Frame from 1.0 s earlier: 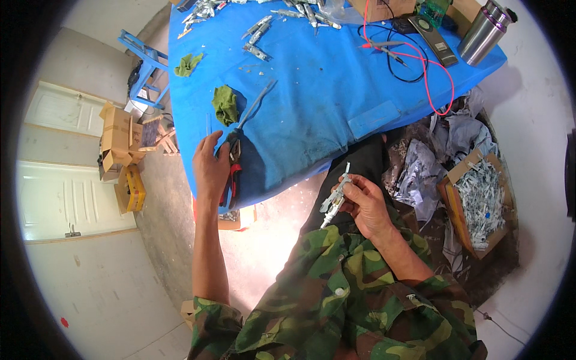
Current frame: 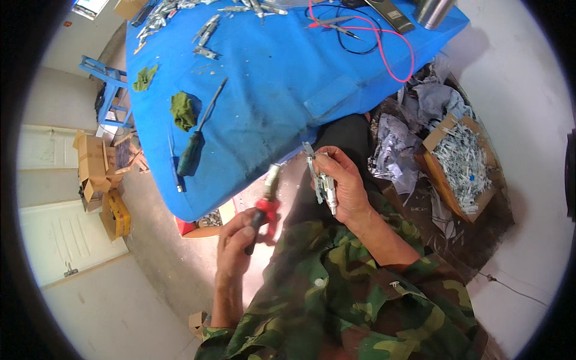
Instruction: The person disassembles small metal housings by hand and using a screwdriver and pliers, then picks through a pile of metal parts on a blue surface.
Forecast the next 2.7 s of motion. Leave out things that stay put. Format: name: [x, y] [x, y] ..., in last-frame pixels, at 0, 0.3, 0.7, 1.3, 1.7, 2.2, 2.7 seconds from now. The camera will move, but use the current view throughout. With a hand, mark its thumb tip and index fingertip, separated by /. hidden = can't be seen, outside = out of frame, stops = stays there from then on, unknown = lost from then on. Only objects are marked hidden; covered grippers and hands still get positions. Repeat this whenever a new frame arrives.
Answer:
red and black pliers: [265, 207] [310, 212] [319, 214] [322, 205] [326, 201] [325, 216] [323, 216]
small metal housing: [320, 178] [340, 179] [346, 177] [343, 175] [343, 172] [364, 178] [359, 181]
left hand: [250, 227]/[260, 227] [304, 230]/[302, 233] [327, 242]/[318, 235] [326, 229]/[319, 218] [330, 221]/[319, 193] [318, 235]/[322, 204] [319, 236]/[323, 209]
right hand: [322, 155]/[318, 154] [344, 156]/[341, 152] [345, 163]/[347, 156] [334, 181]/[350, 168] [336, 177]/[351, 165] [366, 185]/[364, 173] [363, 179]/[358, 170]

